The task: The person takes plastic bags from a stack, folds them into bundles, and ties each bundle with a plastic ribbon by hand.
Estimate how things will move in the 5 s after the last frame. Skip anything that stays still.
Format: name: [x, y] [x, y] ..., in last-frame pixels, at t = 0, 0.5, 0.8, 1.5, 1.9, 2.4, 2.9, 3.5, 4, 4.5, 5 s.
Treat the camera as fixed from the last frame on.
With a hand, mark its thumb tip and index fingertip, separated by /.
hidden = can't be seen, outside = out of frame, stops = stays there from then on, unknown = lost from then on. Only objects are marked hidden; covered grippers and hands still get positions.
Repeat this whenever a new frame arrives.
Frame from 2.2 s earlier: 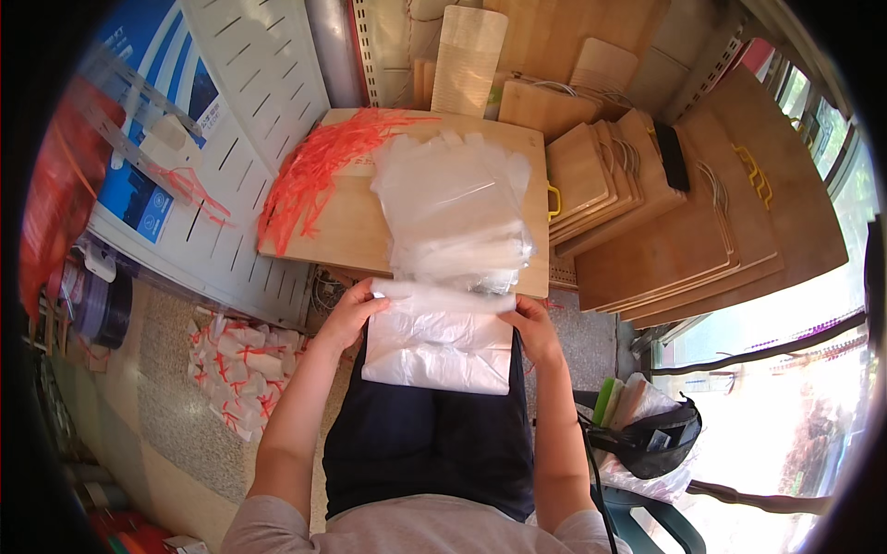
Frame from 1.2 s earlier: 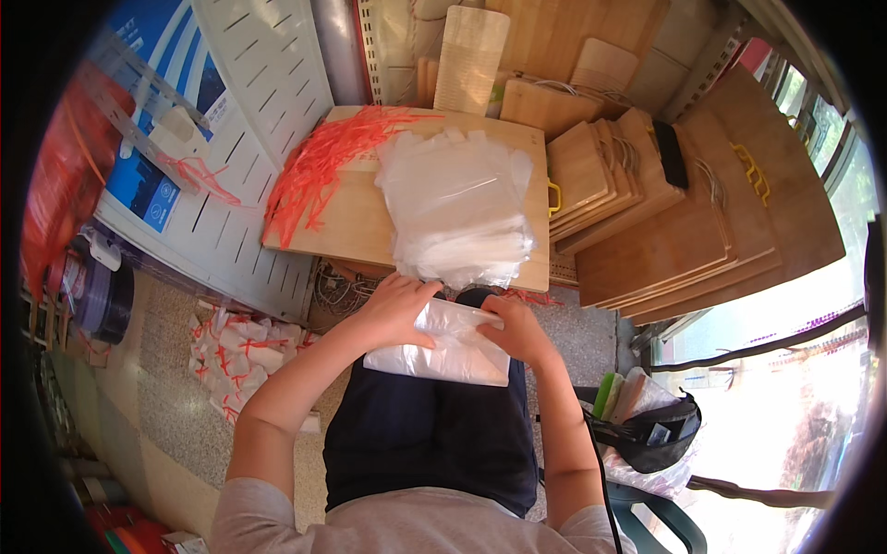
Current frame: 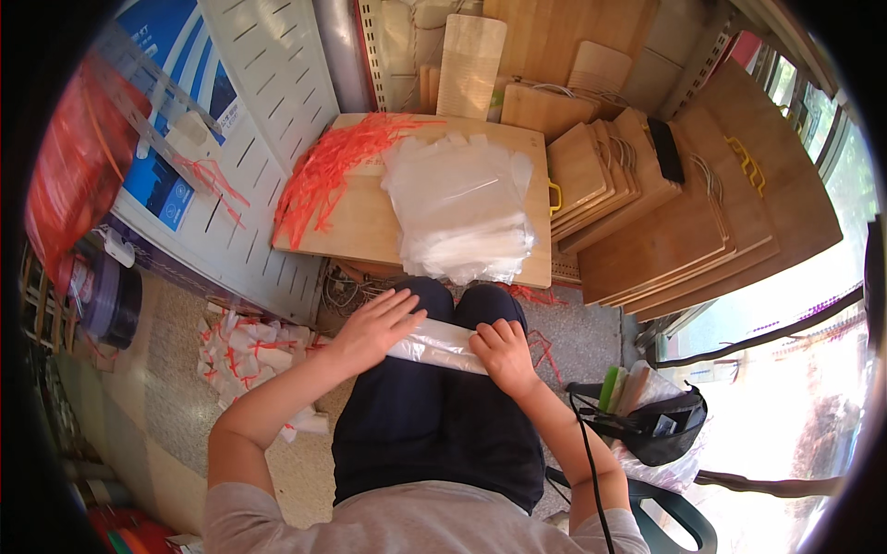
white plastic bag bundle: [438, 345] [443, 345] [443, 351] [432, 350] [449, 332] [530, 279] [469, 260] [387, 408] [432, 318] [408, 343] [395, 351]
red plastic ribbon: hidden hidden hidden hidden hidden [353, 77] [390, 245] [407, 356] [437, 335] [413, 336] [405, 344]
left hand: [397, 330]/[418, 314] [412, 363]/[418, 337] [416, 355]/[421, 342] [391, 266]/[395, 272] [376, 165]/[372, 161] [331, 91]/[334, 96] [350, 261]/[362, 260] [384, 316]/[397, 306] [413, 367]/[408, 356] [390, 346]/[390, 338] [385, 364]/[386, 348]
right hand: [479, 350]/[476, 341] [483, 386]/[486, 356] [465, 370]/[466, 347] [454, 372]/[441, 366] [463, 351]/[452, 346] [531, 298]/[514, 277] [471, 275]/[451, 260] [416, 416]/[399, 403] [438, 335]/[433, 330] [412, 355]/[404, 353] [422, 355]/[417, 344]

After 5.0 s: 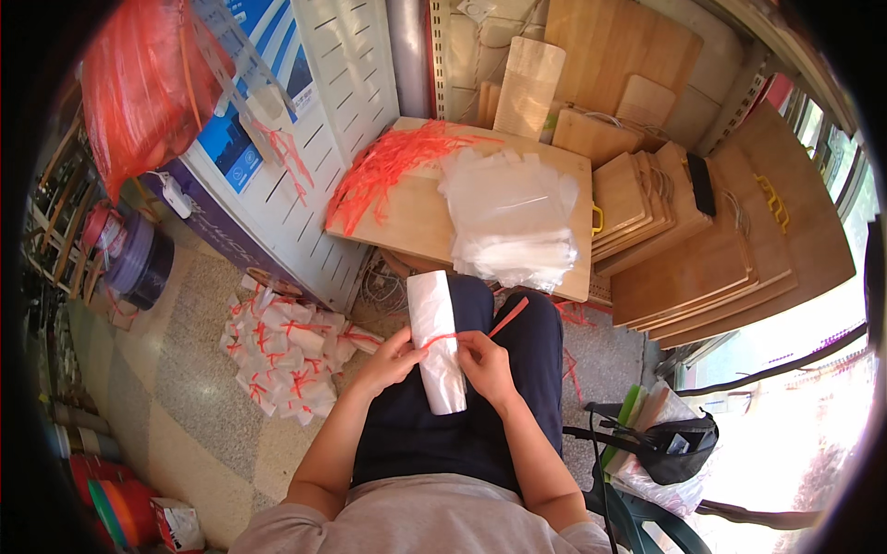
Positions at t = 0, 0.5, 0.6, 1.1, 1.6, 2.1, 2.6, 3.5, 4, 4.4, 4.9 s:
white plastic bag bundle: [437, 342] [437, 364] [433, 355] [440, 354] [432, 363] [433, 369] [431, 349] [454, 364] [435, 371] stops
red plastic ribbon: [448, 337] [451, 360] [447, 353] [436, 355] [426, 347] [427, 348] [451, 391] [446, 366] [435, 366] [445, 386] [453, 381]
left hand: [426, 353]/[429, 339] [425, 373]/[424, 348] [423, 366]/[421, 345] [422, 365]/[416, 348] [432, 362]/[432, 344] [405, 358]/[410, 344] [410, 359]/[419, 354] [415, 369]/[416, 366] [433, 368]/[435, 362] [429, 379]/[434, 374] [445, 384]/[444, 377]
right hand: [462, 349]/[459, 339] [480, 338]/[480, 328] [477, 340]/[474, 329] [451, 345]/[477, 299] [428, 361]/[424, 353] [432, 355]/[421, 363] [420, 369]/[428, 357] [455, 369]/[450, 375] [441, 380]/[435, 373] [456, 373]/[450, 376] [453, 376]/[455, 368]

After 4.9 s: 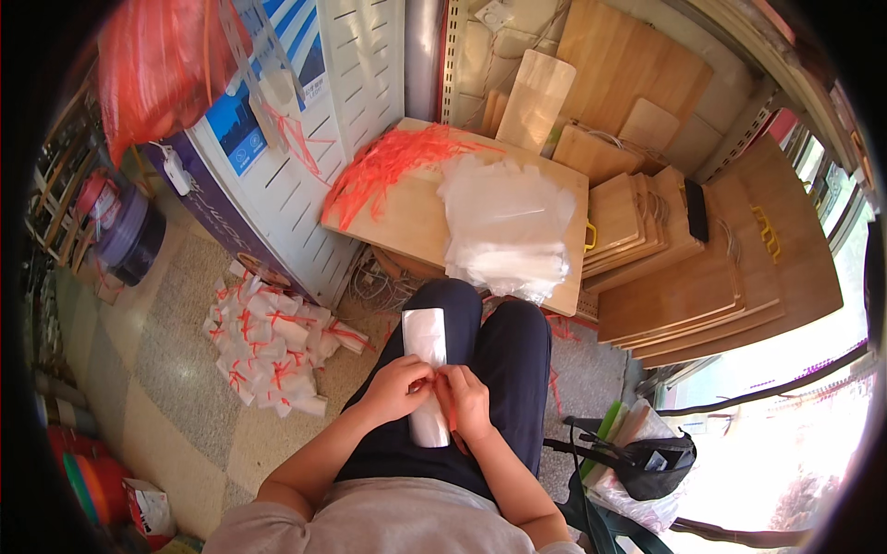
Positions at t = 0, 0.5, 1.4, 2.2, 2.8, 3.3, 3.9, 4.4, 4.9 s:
white plastic bag bundle: [427, 377] [425, 378] [356, 391] hidden hidden hidden hidden hidden hidden
red plastic ribbon: [438, 384] [429, 379] [364, 390] hidden hidden hidden hidden hidden hidden
left hand: [430, 386]/[429, 380] [425, 377]/[426, 372] [336, 351]/[344, 344] [330, 301]/[325, 294] [469, 254]/[476, 239] [471, 232]/[471, 232] [475, 221]/[473, 222] [472, 249]/[476, 241] [471, 238]/[468, 235]
right hand: [439, 379]/[441, 371] [444, 384]/[445, 376] [386, 406]/[383, 399] [404, 359]/[404, 348] [482, 315]/[475, 309] stops

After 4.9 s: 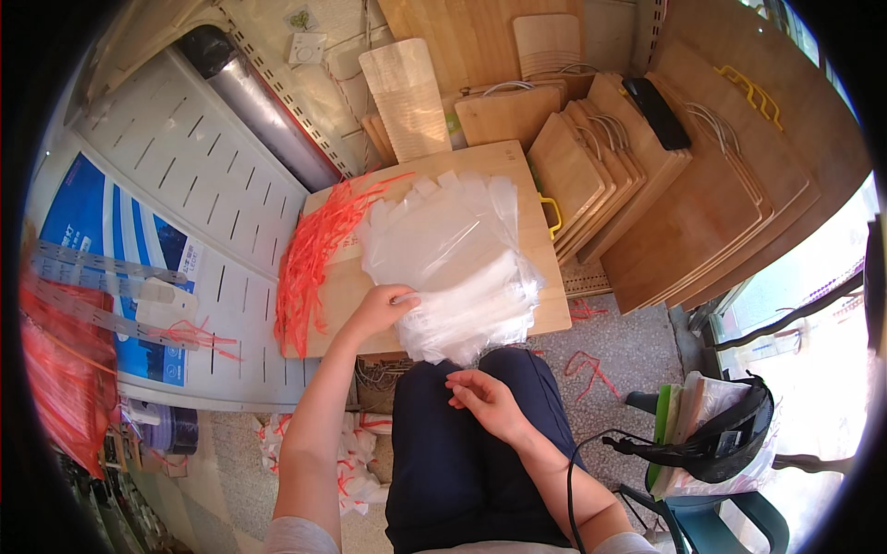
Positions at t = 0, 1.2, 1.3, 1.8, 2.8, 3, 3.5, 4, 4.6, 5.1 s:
white plastic bag bundle: [448, 253] [427, 365] [393, 433] outside [453, 361] [464, 356] [464, 387] [460, 406] stops
left hand: [416, 302]/[414, 298] [407, 368]/[407, 293] [375, 424]/[403, 342] [337, 538]/[349, 521] [387, 356]/[397, 349] [408, 402]/[415, 398] [416, 448]/[417, 439] [421, 468]/[420, 462] [420, 455]/[427, 436] [430, 476]/[428, 461]

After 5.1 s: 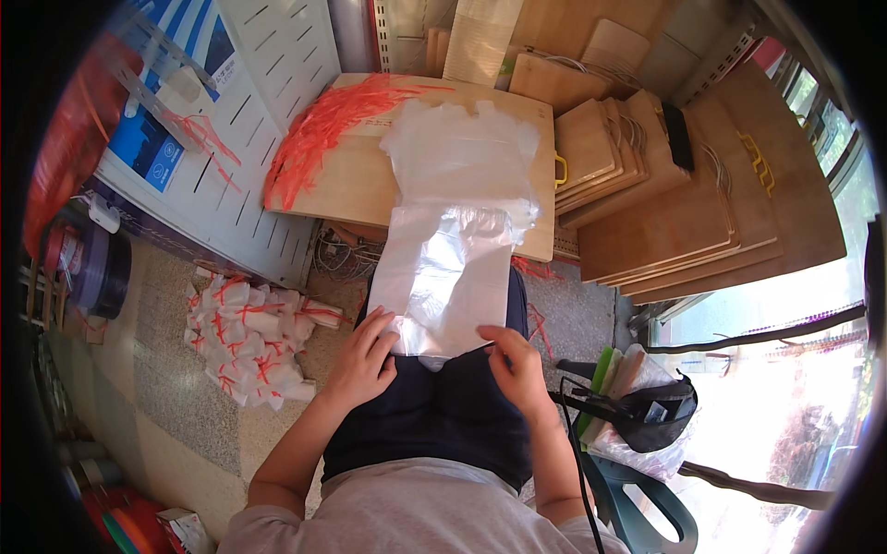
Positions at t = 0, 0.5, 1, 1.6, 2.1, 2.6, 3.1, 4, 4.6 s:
white plastic bag bundle: [443, 284] [441, 286] [446, 299] [451, 330] [450, 317] [447, 330] [447, 316] [448, 324] [449, 324]
left hand: [388, 357]/[396, 337] [391, 352]/[417, 326] [399, 363]/[421, 341] [393, 397]/[410, 382] [406, 365]/[407, 355] [404, 394]/[421, 379] [415, 369]/[415, 352] [391, 351]/[375, 349] [389, 297]/[393, 281]
right hand: [496, 348]/[490, 316] [486, 354]/[468, 331] [491, 364]/[474, 349] [489, 408]/[470, 392] [485, 381]/[485, 363] [473, 401]/[457, 381] [492, 374]/[497, 361] [492, 367]/[505, 370] [505, 304]/[501, 295]

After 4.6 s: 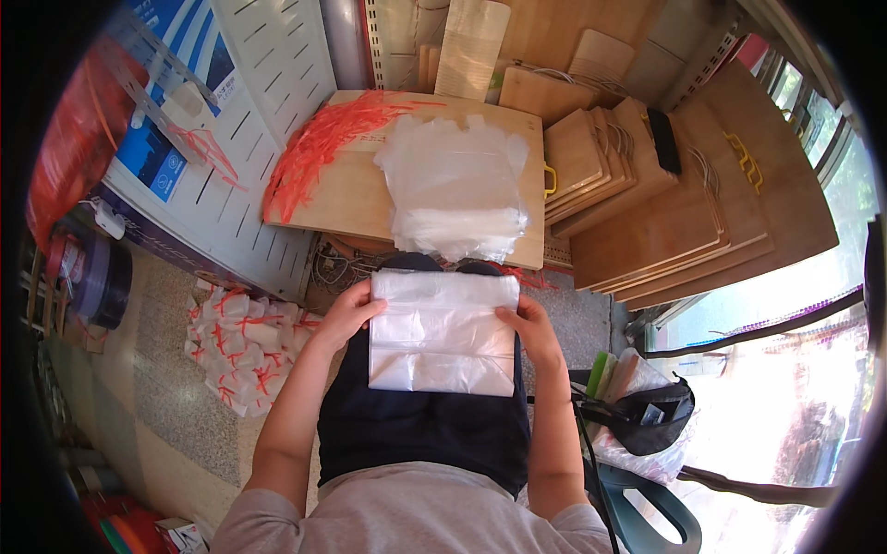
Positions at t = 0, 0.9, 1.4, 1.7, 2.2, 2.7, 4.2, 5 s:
white plastic bag bundle: [443, 331] [443, 350] [445, 360] [454, 369] [456, 371] [452, 372] [420, 339] [440, 309]
left hand: [385, 305]/[388, 291] [414, 328]/[413, 301] [415, 363]/[417, 331] [409, 364]/[427, 347] [410, 365]/[434, 347] [411, 399]/[435, 362] [332, 214]/[335, 213] [386, 401]/[389, 393]
right hand: [498, 311]/[494, 303] [493, 331]/[496, 319] [502, 351]/[500, 340] [497, 378]/[493, 367] [484, 396]/[490, 360] [499, 383]/[492, 359] [434, 351]/[421, 356] [448, 320]/[419, 319]

